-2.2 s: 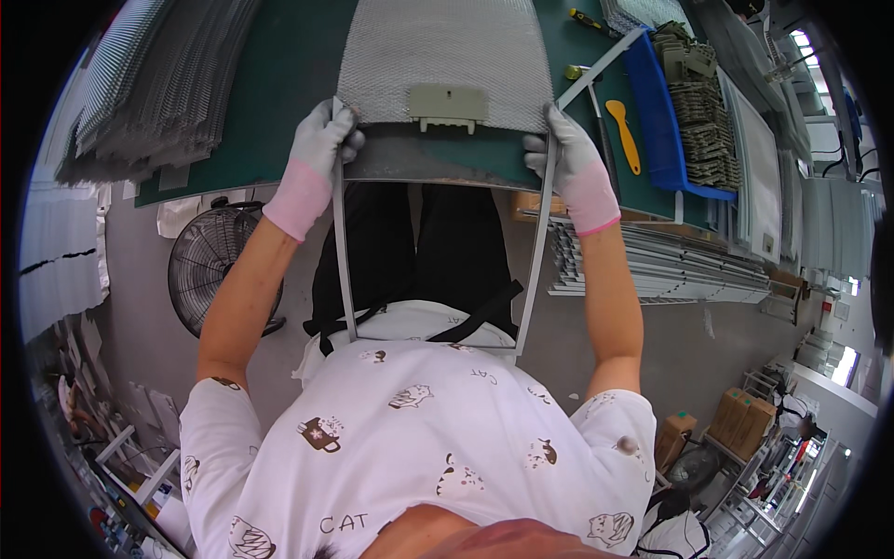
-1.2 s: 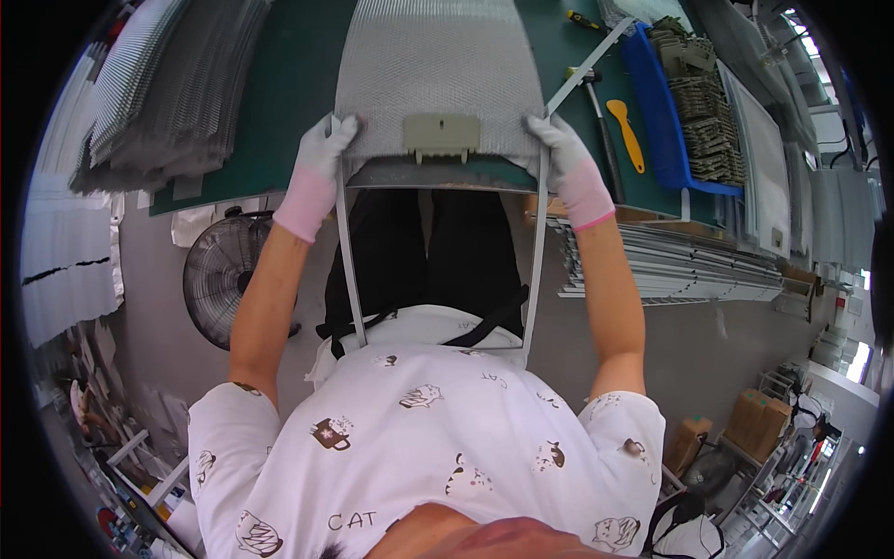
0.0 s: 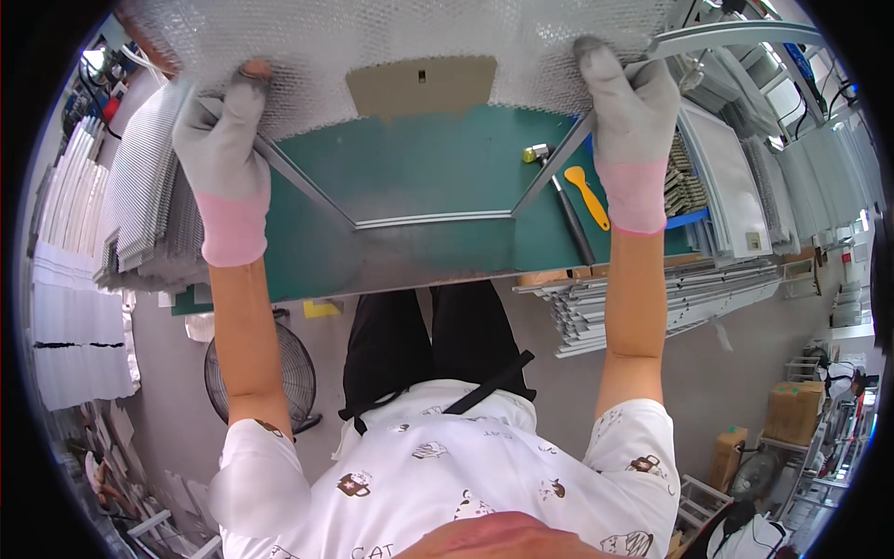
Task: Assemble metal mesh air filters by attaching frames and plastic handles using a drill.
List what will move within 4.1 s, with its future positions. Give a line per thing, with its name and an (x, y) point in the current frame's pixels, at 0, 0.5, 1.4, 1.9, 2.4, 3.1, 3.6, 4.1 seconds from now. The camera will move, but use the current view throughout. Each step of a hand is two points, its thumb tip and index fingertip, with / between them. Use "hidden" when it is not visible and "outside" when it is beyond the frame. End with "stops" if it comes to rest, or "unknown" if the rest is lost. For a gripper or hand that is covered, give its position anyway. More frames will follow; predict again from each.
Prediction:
metal mesh panel with plastic handle: (412, 28) (420, 36) (424, 38) (419, 96) (427, 157) (417, 164) (432, 150) (456, 149)
aluminum filter frame: (430, 147) (431, 151) (422, 150) (422, 135) (428, 168) (418, 169) (433, 155) (456, 149)
left hand: (245, 78)/(249, 99) (255, 64)/(238, 114) (267, 50)/(271, 56) (305, 151)/(307, 145) (239, 123)/(232, 89) (278, 173)/(268, 151) (261, 162)/(261, 134) (356, 200)/(353, 182)
right hand: (578, 48)/(599, 80) (579, 42)/(594, 68) (571, 38)/(594, 74) (519, 130)/(527, 115) (593, 67)/(593, 47) (563, 152)/(566, 138) (546, 149)/(571, 136) (508, 203)/(513, 192)

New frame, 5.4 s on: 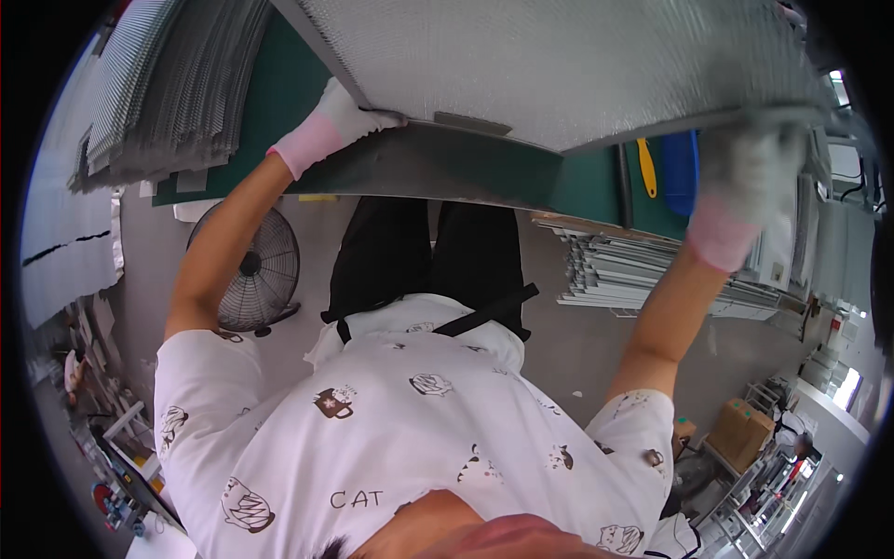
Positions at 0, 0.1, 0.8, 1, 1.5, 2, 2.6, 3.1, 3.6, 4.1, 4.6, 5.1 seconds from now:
metal mesh panel with plastic handle: (517, 56) (510, 52) (523, 62) (507, 59) (524, 46) (529, 5) outside outside outside outside outside outside
aluminum filter frame: (517, 56) (510, 52) (523, 62) (507, 59) (524, 46) (529, 5) outside outside outside outside outside outside
left hand: (395, 127)/(393, 99) (396, 125)/(394, 101) (387, 121)/(385, 105) (386, 125)/(384, 110) outside outside unknown
right hand: (671, 106)/(701, 60) (729, 89)/(748, 51) (768, 117)/(777, 94) (754, 92)/(766, 59) (732, 50)/(736, 18) outside (754, 16)/outside outside outside outside unknown

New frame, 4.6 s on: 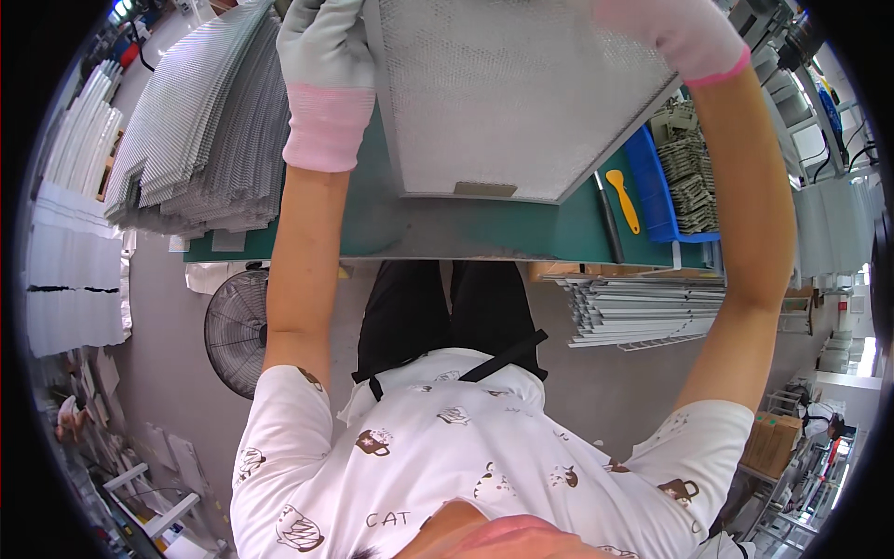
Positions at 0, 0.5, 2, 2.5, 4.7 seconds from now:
metal mesh panel with plastic handle: (503, 91) (519, 93) (482, 81) (406, 86) (462, 108)
aluminum filter frame: (503, 91) (519, 93) (482, 81) (406, 86) (462, 108)
black-handled mallet: (606, 210) (606, 210) (606, 210) (596, 188) (609, 210)
left hand: (279, 1)/outside outside outside (545, 123)/(548, 88) (588, 177)/(600, 147)
right hand: outside outside (591, 32)/outside (594, 217)/(608, 187) (747, 111)/(755, 108)

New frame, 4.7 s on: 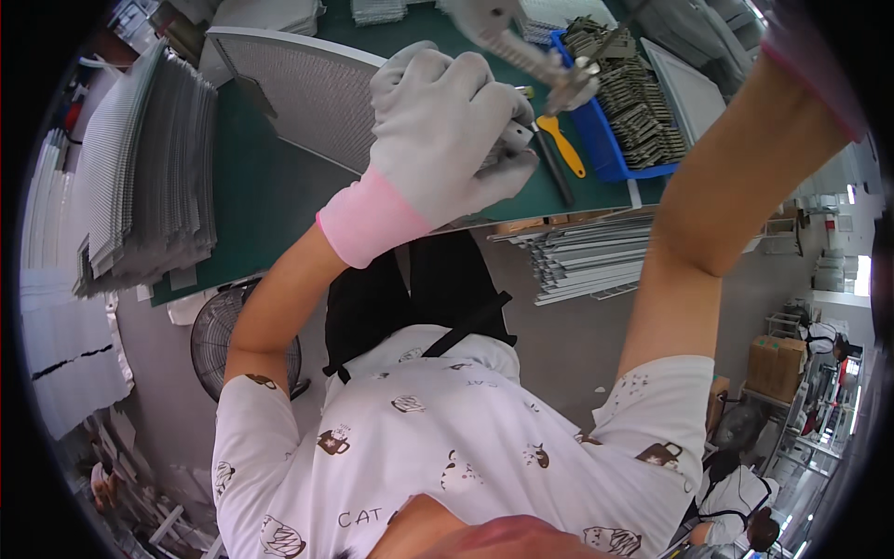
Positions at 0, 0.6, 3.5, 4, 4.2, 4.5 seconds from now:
metal mesh panel with plastic handle: (332, 109) (329, 114) (419, 219) (398, 240) stops
aluminum filter frame: (332, 109) (329, 114) (419, 219) (397, 233) stops
power drill with screw feeder: (657, 7) (703, 17) hidden hidden hidden hidden
left hand: (507, 151)/(512, 115) (510, 186)/(518, 133) (492, 276)/(505, 259) (377, 218)/(375, 195) (354, 227)/(355, 203) (342, 234)/(348, 213)
right hand: (756, 63)/(766, 60) (747, 45)/(774, 45) unknown

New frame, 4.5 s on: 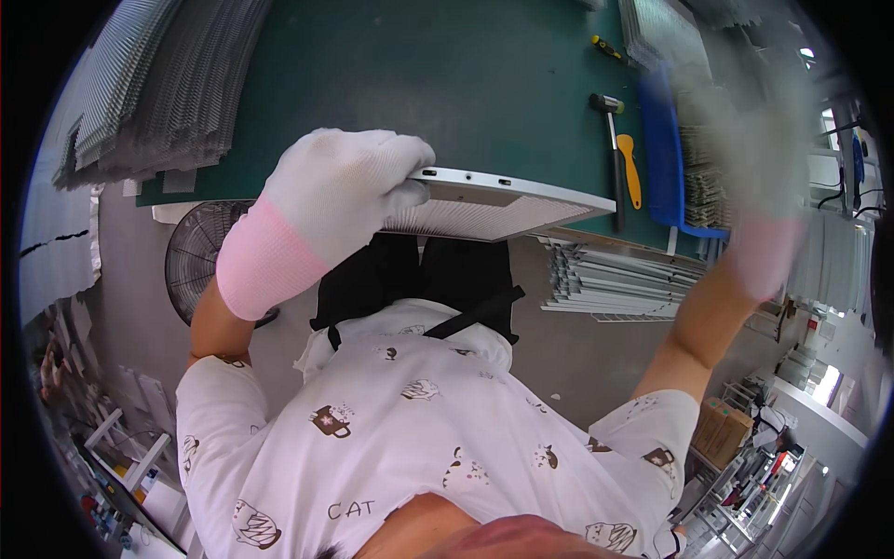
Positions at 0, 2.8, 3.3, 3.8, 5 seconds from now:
metal mesh panel with plastic handle: (461, 210) (472, 227) (491, 225) (512, 79) (446, 125)
aluminum filter frame: (461, 203) (475, 221) (492, 222) (512, 79) (446, 125)
left hand: (396, 187)/(408, 162) (456, 195)/(466, 172) (451, 206)/(451, 176) (409, 129)/(425, 116) (331, 199)/(337, 208)

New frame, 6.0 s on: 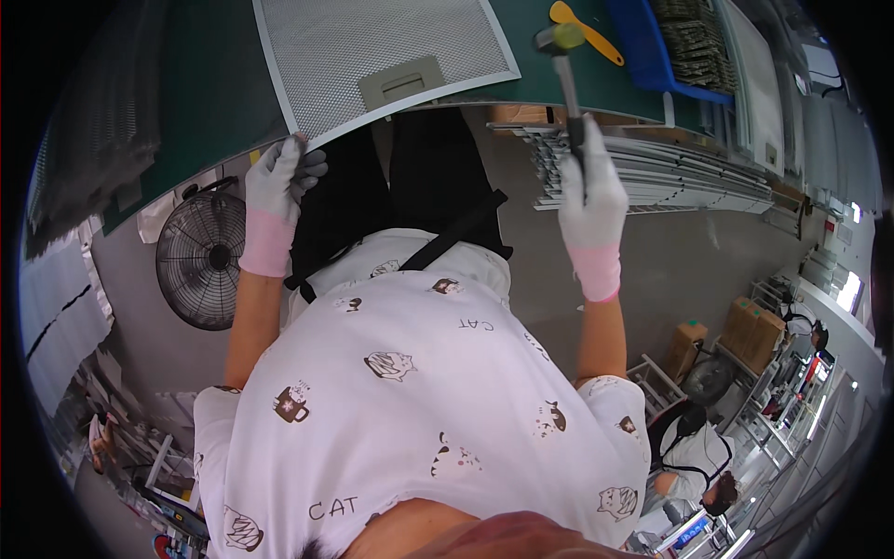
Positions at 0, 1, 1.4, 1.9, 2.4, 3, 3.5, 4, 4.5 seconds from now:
metal mesh panel with plastic handle: (377, 42) (832, 179) (785, 100) (754, 66) stops
aluminum filter frame: (377, 42) (832, 179) (785, 100) (754, 66) stops
black-handled mallet: (570, 98) (578, 11) stops
left hand: (289, 137)/(305, 141) (86, 176)/(75, 137) unknown
right hand: (569, 159)/(587, 120) (744, 233)/(759, 230) (807, 198)/(797, 183) (715, 54)/(716, 48) outside unknown

